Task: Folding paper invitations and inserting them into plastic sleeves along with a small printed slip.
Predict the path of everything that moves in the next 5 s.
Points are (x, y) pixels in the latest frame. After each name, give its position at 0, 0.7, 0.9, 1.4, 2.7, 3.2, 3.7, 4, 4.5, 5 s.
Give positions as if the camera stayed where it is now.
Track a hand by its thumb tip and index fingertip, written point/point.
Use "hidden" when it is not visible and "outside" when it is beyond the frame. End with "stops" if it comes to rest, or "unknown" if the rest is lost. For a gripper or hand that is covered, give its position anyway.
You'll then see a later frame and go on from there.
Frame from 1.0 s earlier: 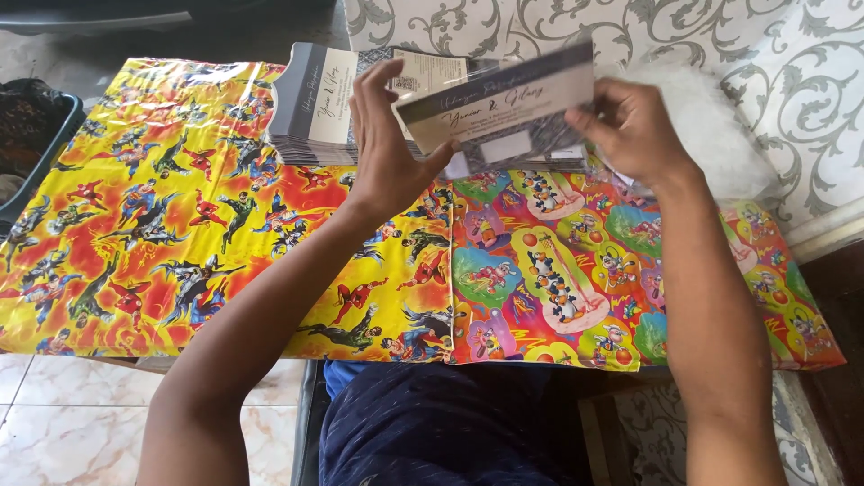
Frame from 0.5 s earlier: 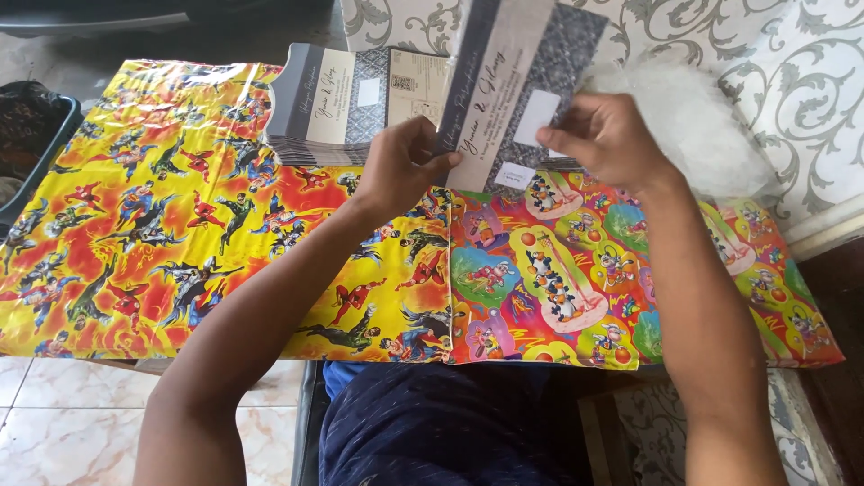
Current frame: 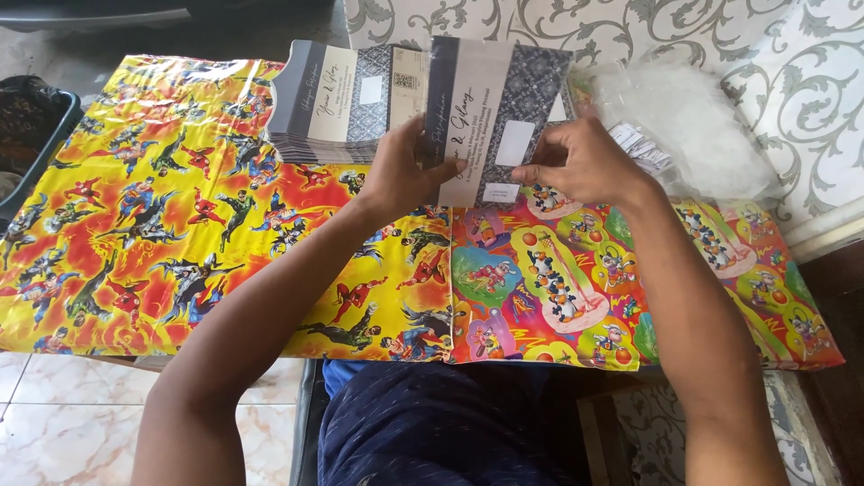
folded invitation in clear plastic sleeve: (491, 124) (520, 81) (507, 111) (507, 107) (510, 92) (512, 91) (517, 59) (547, 50) (535, 105) (531, 111)
left hand: (466, 165)/(455, 138) (473, 150)/(442, 116) (472, 155)/(440, 113) (463, 159)/(452, 125) (457, 161)/(455, 140) (457, 161)/(454, 141) (447, 137)/(427, 95) (448, 140)/(430, 105) (447, 141)/(437, 110) (445, 141)/(441, 105)
right hand: (517, 177)/(531, 180) (525, 143)/(521, 129) (525, 155)/(537, 166) (527, 159)/(541, 174) (530, 156)/(538, 164) (528, 157)/(536, 163) (554, 119)/(552, 106) (593, 97)/(603, 72) (588, 117)/(576, 112) (585, 128)/(577, 122)

